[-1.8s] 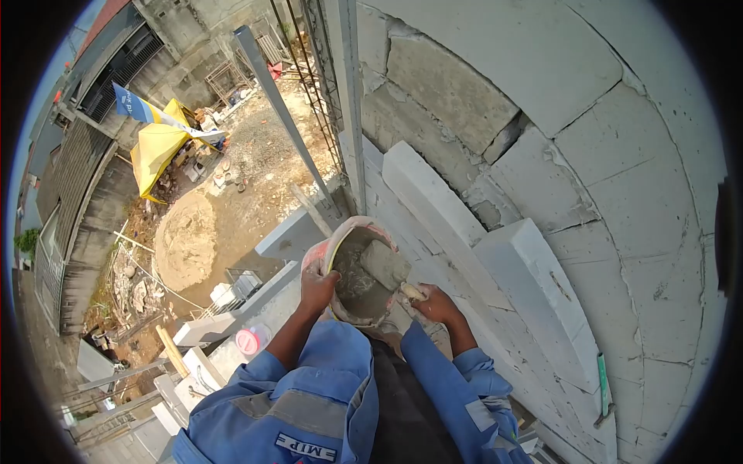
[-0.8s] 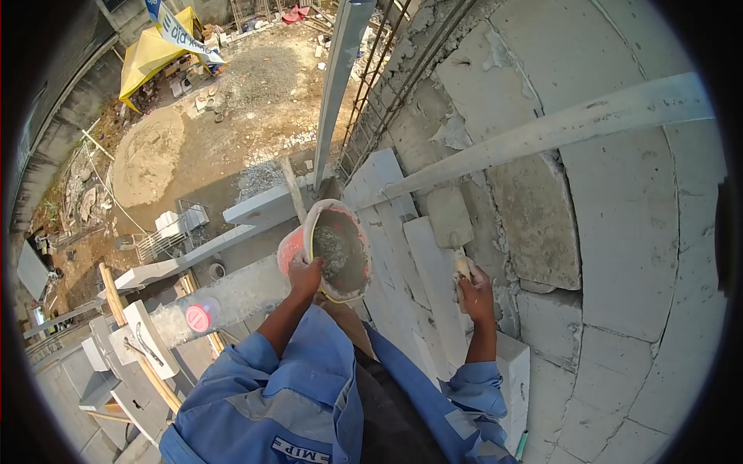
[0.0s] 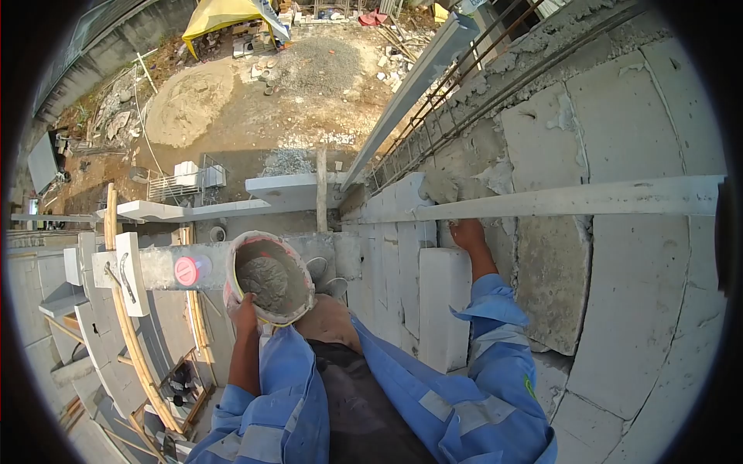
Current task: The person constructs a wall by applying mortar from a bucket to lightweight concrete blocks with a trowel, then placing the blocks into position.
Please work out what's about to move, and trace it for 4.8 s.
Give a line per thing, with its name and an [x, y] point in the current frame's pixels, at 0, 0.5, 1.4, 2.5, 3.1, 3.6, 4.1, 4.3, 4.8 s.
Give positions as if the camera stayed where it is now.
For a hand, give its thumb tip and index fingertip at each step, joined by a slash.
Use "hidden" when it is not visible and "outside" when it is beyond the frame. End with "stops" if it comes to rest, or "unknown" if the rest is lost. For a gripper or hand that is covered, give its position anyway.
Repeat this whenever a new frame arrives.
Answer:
wooden-handled trowel: [443, 193] [444, 230] [449, 194] [440, 202] [444, 186] [444, 185] [446, 180] [446, 181] [449, 206]
right hand: [450, 225]/[457, 212] [455, 244]/[460, 234] [456, 216]/[459, 205] [453, 235]/[461, 230] [463, 207]/[462, 199] [462, 202]/[465, 201] [466, 190]/[468, 190] [461, 194]/[463, 192] [464, 216]/[465, 211]

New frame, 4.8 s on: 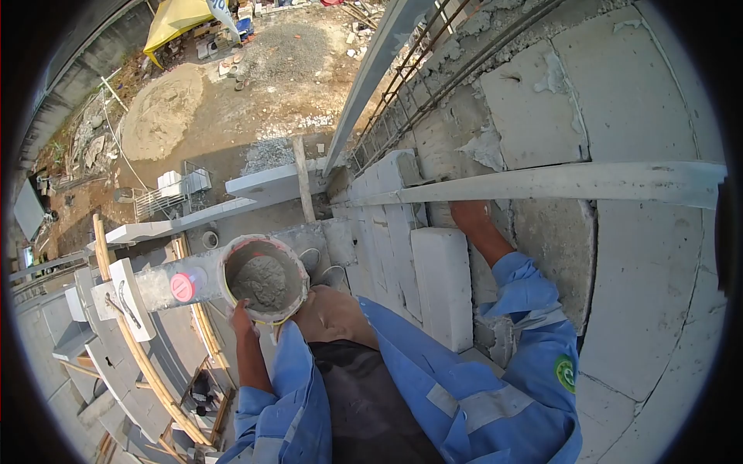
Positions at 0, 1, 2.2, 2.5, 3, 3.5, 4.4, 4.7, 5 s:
wooden-handled trowel: [434, 184] [436, 218] stops
left hand: [246, 302]/[240, 299] [243, 295]/[241, 294] [243, 296]/[236, 293] [241, 294]/[236, 293] [237, 294]/[234, 294] [240, 291]/[235, 290] [240, 287]/[232, 284] stops
right hand: [452, 194]/[453, 188] [453, 228]/[454, 226] [457, 224]/[455, 220] [459, 222]/[460, 211] [465, 219]/[461, 206] [461, 206]/[453, 193] [463, 225]/[459, 211] [466, 230]/[461, 219] [459, 213]/[455, 202]

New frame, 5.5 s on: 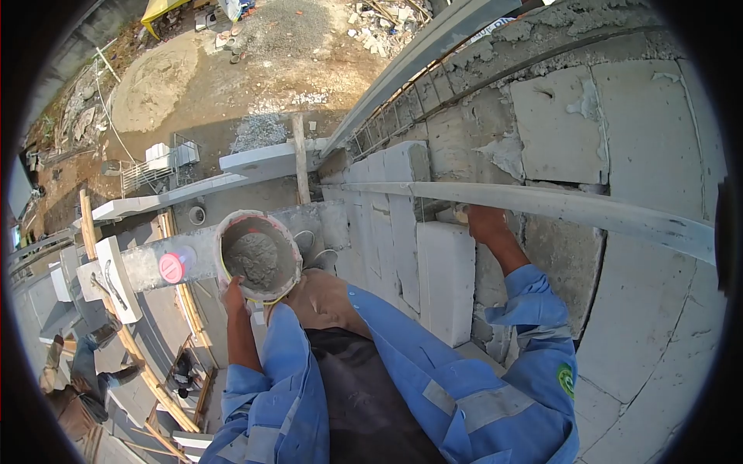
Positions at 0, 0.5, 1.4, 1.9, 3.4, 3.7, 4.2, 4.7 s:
pink mortar bucket: [258, 255] [258, 255] [258, 260] [259, 255] [262, 251] [262, 248] [295, 237] [343, 242]
wooden-handled trowel: [447, 212] [455, 206] [443, 164] [441, 150] [448, 137] [484, 174] [485, 282] [389, 248]
left hand: [239, 277]/[232, 274] [240, 278]/[230, 274] [239, 281]/[235, 278] [240, 278]/[235, 274] [241, 271]/[227, 262] [241, 269]/[233, 252] [267, 249]/[259, 243] [316, 252]/[306, 248]
right hand: [475, 216]/[469, 202] [471, 200]/[474, 193] [469, 174]/[468, 169] [471, 160]/[467, 158] [478, 173]/[476, 160] [496, 220]/[501, 206] [485, 337]/[483, 314] [390, 287]/[398, 269]

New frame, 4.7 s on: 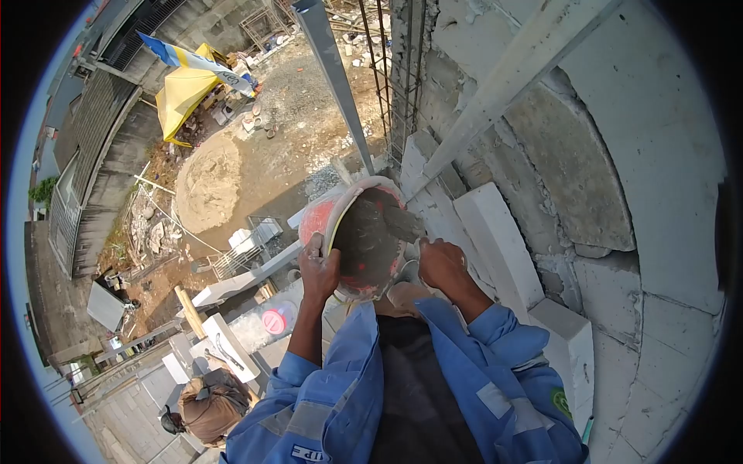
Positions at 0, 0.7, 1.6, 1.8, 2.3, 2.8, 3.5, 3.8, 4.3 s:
pink mortar bucket: [354, 238] [368, 224] [328, 229] [328, 231] [338, 238] [327, 242] [330, 250] [331, 247] [329, 244]
wooden-handled trowel: [410, 231] [425, 238] [456, 218] [462, 216] [460, 228] [445, 220] [448, 215] [441, 230] [442, 234]
left hand: [334, 252]/[327, 252] [348, 233]/[339, 234] [308, 240]/[299, 242] [309, 243]/[300, 245] [318, 249]/[309, 250] [310, 253]/[303, 254] [311, 262]/[304, 263] [313, 260]/[306, 261] [313, 256]/[307, 257]
right hand: [423, 264]/[427, 246] [424, 282]/[437, 275] [443, 238]/[436, 236] [450, 240]/[441, 241] [453, 260]/[442, 261] [439, 241]/[430, 241] [452, 227]/[438, 232] [445, 249]/[432, 254] [443, 260]/[433, 262]

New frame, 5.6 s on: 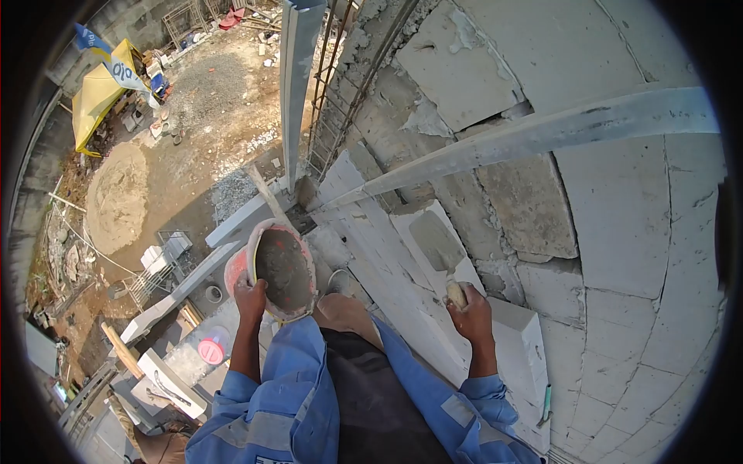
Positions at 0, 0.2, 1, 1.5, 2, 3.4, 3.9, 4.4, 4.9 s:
pink mortar bucket: [275, 270] [284, 266] [277, 278] [306, 298] [277, 305] [260, 313] stops
wooden-handled trowel: [443, 258] [452, 239] [381, 276] [332, 300] [290, 298] [250, 310] stops
short cut lightweight concrete block: hidden hidden hidden hidden hidden [396, 398] [396, 398] [397, 398] [382, 403]
left hand: [260, 283]/[257, 280] [267, 277]/[263, 274] [275, 292]/[271, 290] [304, 310]/[298, 308] [282, 322]/[279, 320] [349, 379]/[354, 376] [390, 391]/[392, 391] [398, 399]/[391, 403] [394, 409]/[387, 415]
right hand: [451, 302]/[458, 285] [461, 272]/[470, 254] [401, 307]/[400, 290] [353, 310]/[348, 298] [339, 301]/[339, 294] [320, 317]/[322, 310] [348, 344]/[346, 337] [362, 373]/[358, 366] [366, 390]/[361, 385]

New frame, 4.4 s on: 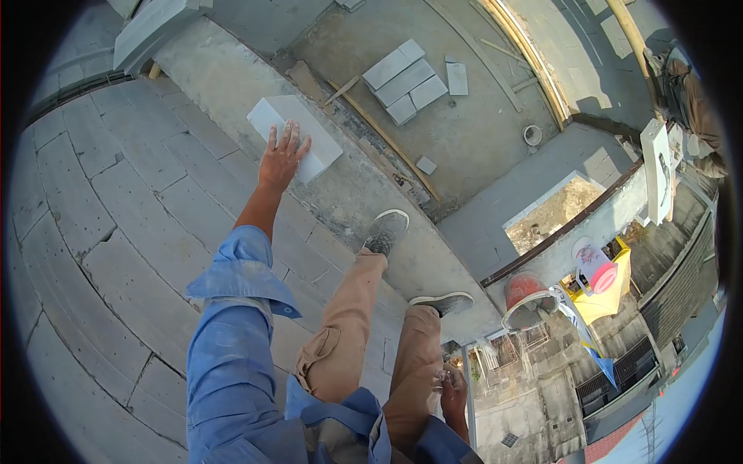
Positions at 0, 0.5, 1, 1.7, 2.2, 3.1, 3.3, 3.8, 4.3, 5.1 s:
short cut lightweight concrete block: [295, 137] [370, 233] outside outside outside outside outside outside outside [423, 457]
left hand: [296, 152]/[310, 133] [342, 258]/[350, 211] outside/[527, 453] outside outside/[471, 460] [485, 460]/[485, 452] [474, 462]/[474, 454] outside/[437, 459] [440, 456]/[445, 452] [438, 452]/[439, 446]
right hand: [444, 377]/[445, 366] [450, 395]/[453, 381] outside outside outside outside outside outside outside outside

